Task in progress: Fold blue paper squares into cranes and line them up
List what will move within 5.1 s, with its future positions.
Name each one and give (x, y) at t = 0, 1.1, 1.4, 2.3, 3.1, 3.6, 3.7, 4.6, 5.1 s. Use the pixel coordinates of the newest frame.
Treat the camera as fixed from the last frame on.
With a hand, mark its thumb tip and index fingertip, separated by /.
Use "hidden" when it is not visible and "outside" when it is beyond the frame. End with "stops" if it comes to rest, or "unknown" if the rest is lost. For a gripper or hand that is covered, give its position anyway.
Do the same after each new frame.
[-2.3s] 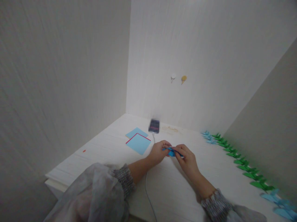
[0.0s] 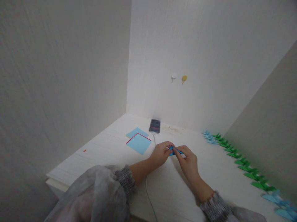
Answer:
left hand: (172, 151)/(175, 147) (175, 154)/(175, 149) (175, 154)/(174, 150) (177, 158)/(175, 153) (174, 157)/(174, 152) stops

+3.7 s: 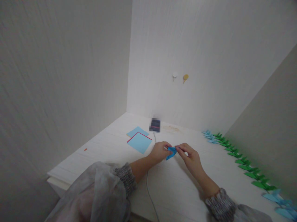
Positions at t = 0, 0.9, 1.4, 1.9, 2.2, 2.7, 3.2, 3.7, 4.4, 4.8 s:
left hand: (173, 153)/(172, 149) (173, 154)/(172, 150) (174, 154)/(173, 150) (175, 152)/(174, 148) (172, 148)/(174, 147) (173, 147)/(172, 145) (175, 149)/(172, 146) (173, 150)/(168, 142) (174, 148)/(168, 141) (176, 154)/(169, 142)

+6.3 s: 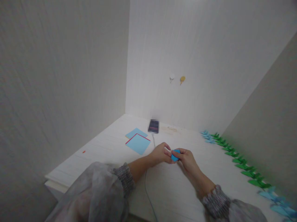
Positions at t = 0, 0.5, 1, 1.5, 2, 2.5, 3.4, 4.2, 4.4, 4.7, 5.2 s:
bright blue folded paper: (175, 155) (173, 151) (172, 149) (173, 150) (174, 151) (174, 151) (170, 152) (174, 157) stops
left hand: (175, 164)/(170, 150) (174, 160)/(167, 147) (174, 157)/(167, 145) (171, 145)/(171, 144) (173, 150)/(174, 146) (173, 149)/(170, 146) (171, 147)/(167, 149) (170, 147)/(172, 145) stops
right hand: (172, 151)/(173, 155) (175, 149)/(176, 156) (177, 149)/(174, 145) (176, 150)/(174, 149) (178, 150)/(175, 147) (176, 148)/(176, 148) (171, 151)/(173, 147) (172, 157)/(171, 152) stops

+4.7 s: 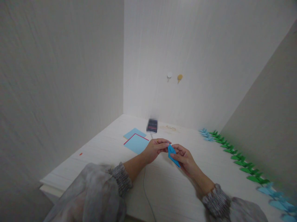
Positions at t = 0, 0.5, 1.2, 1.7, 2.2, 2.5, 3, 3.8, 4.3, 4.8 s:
bright blue folded paper: (173, 155) (172, 155) (171, 154) (170, 154) (170, 153) (168, 157) (169, 160) (165, 159) stops
left hand: (169, 144)/(171, 144) (168, 144)/(170, 143) (167, 143)/(168, 143) (163, 139)/(164, 140) (165, 140)/(165, 146) (164, 145)/(162, 147) (165, 159)/(167, 160) (163, 164)/(165, 159) (163, 158)/(163, 155) (164, 158)/(167, 155)
right hand: (172, 155)/(171, 149) (171, 155)/(171, 149) (170, 155)/(170, 149) (170, 155)/(169, 150) (169, 154)/(169, 147) (166, 158)/(169, 150) (167, 160)/(168, 156) (169, 165)/(164, 164) stops

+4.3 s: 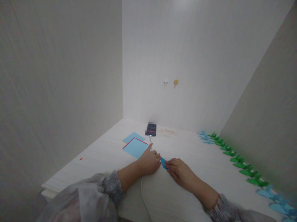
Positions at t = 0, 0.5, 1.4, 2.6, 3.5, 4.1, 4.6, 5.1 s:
bright blue folded paper: (163, 163) (164, 165) (167, 166) (166, 155) (163, 166) (162, 164) (164, 163) (165, 166)
left hand: (162, 163)/(162, 160) (162, 164)/(166, 160) (163, 161)/(164, 156) (163, 157)/(163, 156) (157, 170)/(166, 162) (161, 160)/(165, 156) (163, 168)/(164, 154) (163, 170)/(167, 163)
right hand: (167, 170)/(164, 169) (167, 171)/(163, 170) (168, 165)/(171, 164) (170, 157)/(170, 155) (170, 171)/(167, 170) (166, 168)/(165, 169) (169, 168)/(163, 157) (170, 161)/(168, 161)

